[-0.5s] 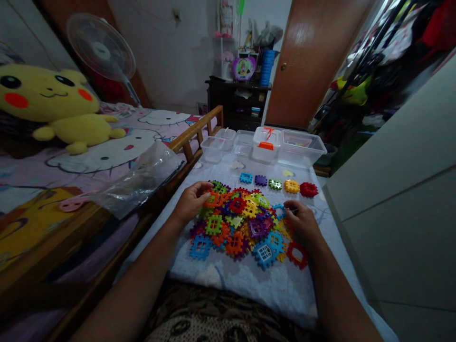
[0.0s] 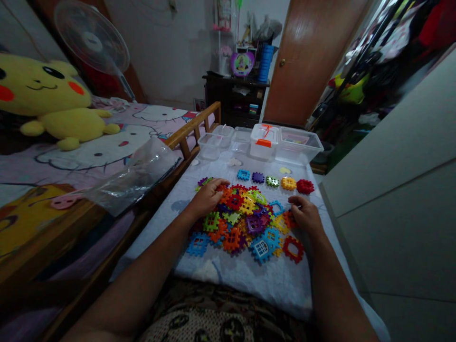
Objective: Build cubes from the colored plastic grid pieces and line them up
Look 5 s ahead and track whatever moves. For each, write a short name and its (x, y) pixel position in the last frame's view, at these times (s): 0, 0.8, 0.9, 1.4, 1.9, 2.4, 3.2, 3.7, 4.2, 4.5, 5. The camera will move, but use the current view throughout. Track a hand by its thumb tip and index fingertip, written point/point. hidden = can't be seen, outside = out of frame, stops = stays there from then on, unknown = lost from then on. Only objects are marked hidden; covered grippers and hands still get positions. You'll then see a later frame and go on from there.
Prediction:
orange grid piece: (224, 193) (222, 196) (222, 197) (224, 194) (246, 197) (261, 206) (232, 167) (232, 171) stops
orange grid piece: (290, 219) (292, 218) (293, 220) (261, 209) (258, 208) (261, 212) (232, 169) (231, 173) (231, 174) (230, 174) hidden
left hand: (223, 193)/(231, 186) (220, 205)/(227, 192) (221, 207)/(230, 191) (215, 204)/(231, 195) (242, 209)/(255, 193) (252, 218)/(263, 206) (230, 175)/(234, 165) (227, 179)/(231, 172) (224, 177)/(229, 174) (223, 176)/(231, 164) (215, 191)/(217, 182)
right hand: (293, 207)/(287, 201) (290, 218)/(290, 213) (291, 216)/(294, 214) (264, 205)/(263, 200) (280, 202)/(277, 197) (292, 199)/(289, 198) (292, 199)/(290, 200) (292, 200)/(289, 200) (292, 199)/(289, 200) (291, 200)/(289, 201) (289, 202)/(287, 202)

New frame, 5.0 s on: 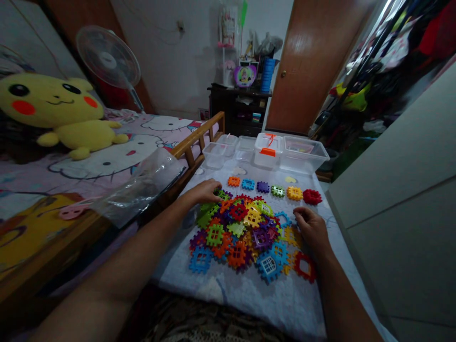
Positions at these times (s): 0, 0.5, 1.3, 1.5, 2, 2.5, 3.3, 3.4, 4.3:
lime green grid piece: (222, 195) (223, 189) (252, 209) (254, 211) (257, 209) (255, 210) (257, 210) (264, 209) (259, 210)
lime green solid piece: hidden hidden hidden hidden (211, 210) (208, 211) (211, 211) (220, 207) hidden
left hand: (219, 201)/(221, 192) (221, 186)/(227, 184) (248, 207)/(250, 201) (244, 208)/(248, 204) (206, 210)/(211, 205) (201, 212)/(207, 204) (212, 208)/(212, 200) (219, 202)/(218, 196) (226, 191)/(227, 189)
right hand: (296, 214)/(293, 214) (295, 213)/(293, 213) (286, 214)/(285, 210) (272, 220)/(273, 208) (252, 214)/(255, 204) (252, 217)/(254, 207) (258, 222)/(258, 203) (264, 216)/(263, 199) (257, 222)/(257, 203)

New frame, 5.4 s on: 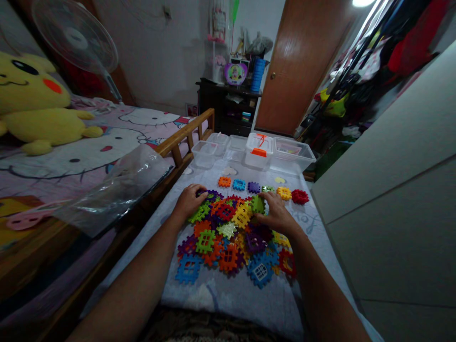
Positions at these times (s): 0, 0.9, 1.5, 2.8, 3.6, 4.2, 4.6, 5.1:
lime green grid piece: (257, 204) (269, 188) stops
dark purple frame piece: (203, 194) (203, 194) (203, 194) (201, 194) (208, 190) (214, 198) (215, 203) (219, 204)
left hand: (207, 193)/(207, 193) (207, 194)/(207, 193) (207, 194)/(206, 193) (207, 198)/(204, 194) (205, 192)/(201, 192) (212, 195)/(213, 196) (211, 198)/(215, 198) (217, 203)/(214, 200)
right hand: (257, 213)/(257, 197) (271, 193)/(269, 183) (269, 194)/(269, 185) (275, 216)/(272, 209) (277, 214)/(274, 210) (277, 215)/(274, 210) (280, 213)/(277, 209) (274, 214)/(270, 211)

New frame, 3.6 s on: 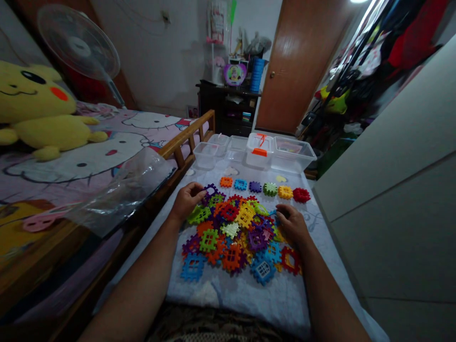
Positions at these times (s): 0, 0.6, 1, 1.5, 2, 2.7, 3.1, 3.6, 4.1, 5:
dark purple frame piece: (210, 191) (216, 198) (217, 203) (221, 204) (222, 203) (233, 205) (241, 210) (232, 199) (237, 205) (233, 210)
left hand: (207, 193)/(203, 192) (214, 195)/(215, 197) (213, 199)/(217, 198) (219, 203)/(217, 200) (219, 208)/(221, 201) (221, 204)/(221, 197) (243, 221)/(242, 204) (232, 206)/(233, 194) (237, 216)/(240, 201) (233, 222)/(238, 206)
right hand: (278, 213)/(276, 209) (278, 213)/(276, 209) (281, 211)/(279, 208) (275, 212)/(272, 209) (225, 212)/(222, 196) (250, 219)/(245, 200) (274, 209)/(271, 202) (279, 209)/(276, 206) (266, 223)/(265, 213) (263, 213)/(267, 209)

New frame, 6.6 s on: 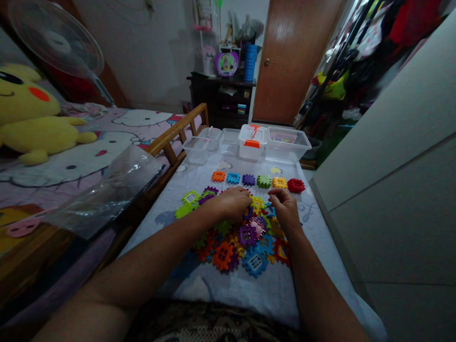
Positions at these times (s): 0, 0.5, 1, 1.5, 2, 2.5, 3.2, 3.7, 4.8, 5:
dark purple frame piece: hidden (231, 194) (202, 173) stops
left hand: (240, 220)/(247, 211) (228, 200)/(235, 190) (202, 181)/(204, 173) (201, 181)/(205, 178) (201, 180)/(204, 178) (201, 184)/(201, 169) (202, 195)/(201, 189) stops
right hand: (271, 196)/(269, 194) (272, 195)/(272, 194) (271, 196)/(271, 195) (271, 196)/(270, 196) (270, 196)/(269, 197) (263, 204)/(261, 200) (263, 202)/(263, 203) (253, 212)/(253, 200) (251, 215)/(249, 199) (250, 211)/(251, 198)

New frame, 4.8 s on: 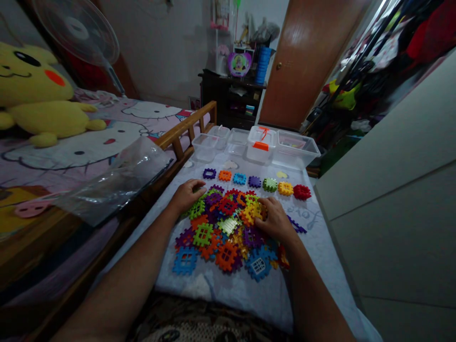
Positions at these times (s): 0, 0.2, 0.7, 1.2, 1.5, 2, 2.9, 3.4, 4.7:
yellow grid piece: (250, 214) (250, 213) (250, 211) (280, 195) (299, 183) (286, 186) stops
left hand: (207, 190)/(206, 186) (207, 190)/(205, 186) (207, 190)/(206, 186) (207, 191)/(206, 187) (207, 191)/(206, 187) (207, 191)/(205, 187) (201, 187)/(203, 185) (201, 187)/(203, 186) (251, 213)/(256, 201)
right hand: (256, 218)/(255, 201) (256, 213)/(257, 200) (244, 217)/(251, 206) (277, 202)/(281, 188) (295, 190)/(297, 177) (287, 192)/(284, 181) (268, 210)/(264, 195) (260, 212)/(256, 196) (263, 210)/(255, 200)

